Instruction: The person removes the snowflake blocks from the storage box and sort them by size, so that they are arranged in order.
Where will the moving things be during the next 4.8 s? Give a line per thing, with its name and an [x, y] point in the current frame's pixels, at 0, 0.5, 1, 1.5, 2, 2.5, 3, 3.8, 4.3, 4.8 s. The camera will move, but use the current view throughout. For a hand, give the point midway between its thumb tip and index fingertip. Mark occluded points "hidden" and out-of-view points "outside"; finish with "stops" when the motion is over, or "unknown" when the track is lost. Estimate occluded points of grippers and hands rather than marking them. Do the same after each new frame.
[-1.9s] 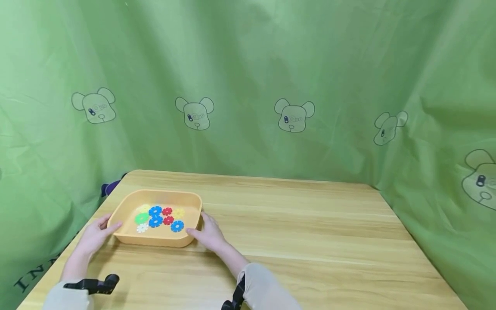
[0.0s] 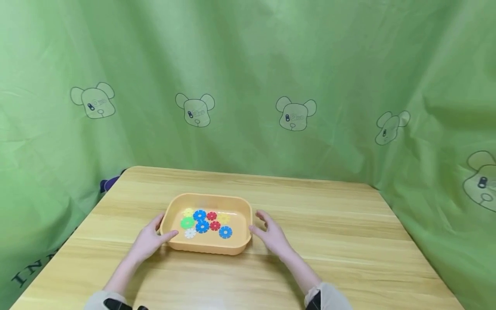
yellow snowflake block: [224, 219] [224, 219] [224, 219] [224, 219] [224, 218] [224, 218] [223, 213] [261, 201] [273, 224] [268, 229]
right hand: [265, 216] [244, 201] [238, 205] [237, 215] [236, 218] [238, 217] [238, 211] [277, 199] [288, 220] [284, 226]

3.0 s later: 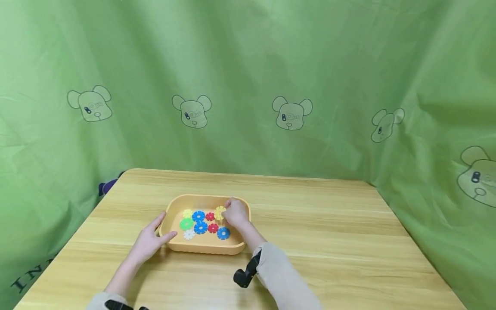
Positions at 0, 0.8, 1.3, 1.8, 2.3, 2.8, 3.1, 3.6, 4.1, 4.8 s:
yellow snowflake block: [220, 213] [258, 200] [271, 223] [266, 228] stops
right hand: [237, 210] [274, 198] [286, 219] [282, 225] [283, 224] [283, 208] [270, 200] [237, 196] [217, 208] [216, 224]

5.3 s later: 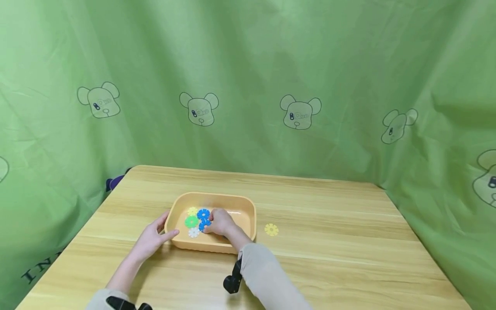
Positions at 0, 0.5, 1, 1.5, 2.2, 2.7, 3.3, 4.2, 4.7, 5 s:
blue snowflake block: [205, 226] [207, 225] [216, 213] [246, 202] [285, 221] [286, 229] stops
right hand: [220, 226] [222, 221] [233, 209] [262, 200] [300, 218] [300, 224] [300, 224] [277, 199] [247, 197] [229, 197]

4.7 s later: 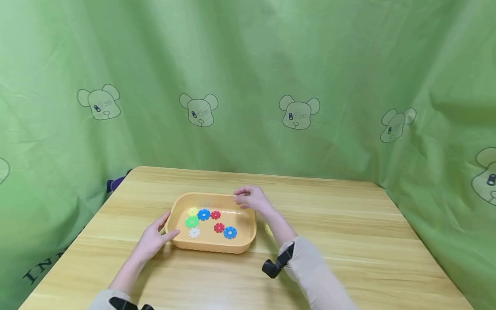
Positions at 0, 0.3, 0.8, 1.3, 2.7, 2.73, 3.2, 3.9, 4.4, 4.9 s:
blue snowflake block: [204, 214] [204, 214] [204, 214] [202, 215] [210, 217] [210, 217] [220, 209] [255, 202] [286, 214] [302, 228]
right hand: [247, 196] [229, 197] [216, 204] [215, 210] [225, 212] [225, 212] [235, 204] [270, 199] [301, 209] [315, 223]

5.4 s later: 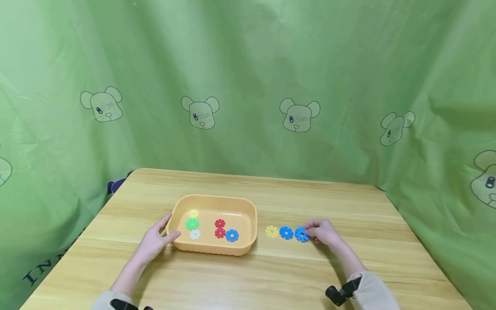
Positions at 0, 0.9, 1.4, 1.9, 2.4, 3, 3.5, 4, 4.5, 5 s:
right hand: [316, 230] [315, 227] [309, 219] [279, 201] [237, 192] [211, 204] [206, 218] [207, 225] [207, 225] [214, 222]

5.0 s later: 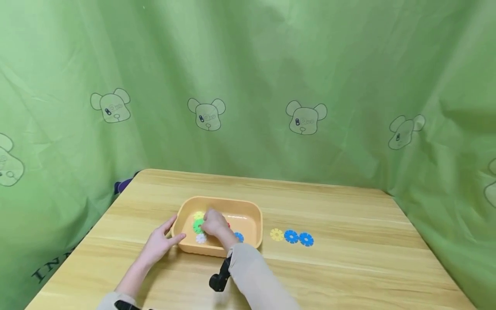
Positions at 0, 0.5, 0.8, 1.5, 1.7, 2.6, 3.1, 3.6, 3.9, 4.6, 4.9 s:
green snowflake block: [199, 226] [207, 218] [214, 215] [255, 208] [267, 209] [315, 227] [321, 237] stops
right hand: [218, 224] [223, 215] [231, 213] [272, 207] [283, 209] [331, 225] [337, 235] [337, 236] [336, 236] [336, 233] [332, 226]

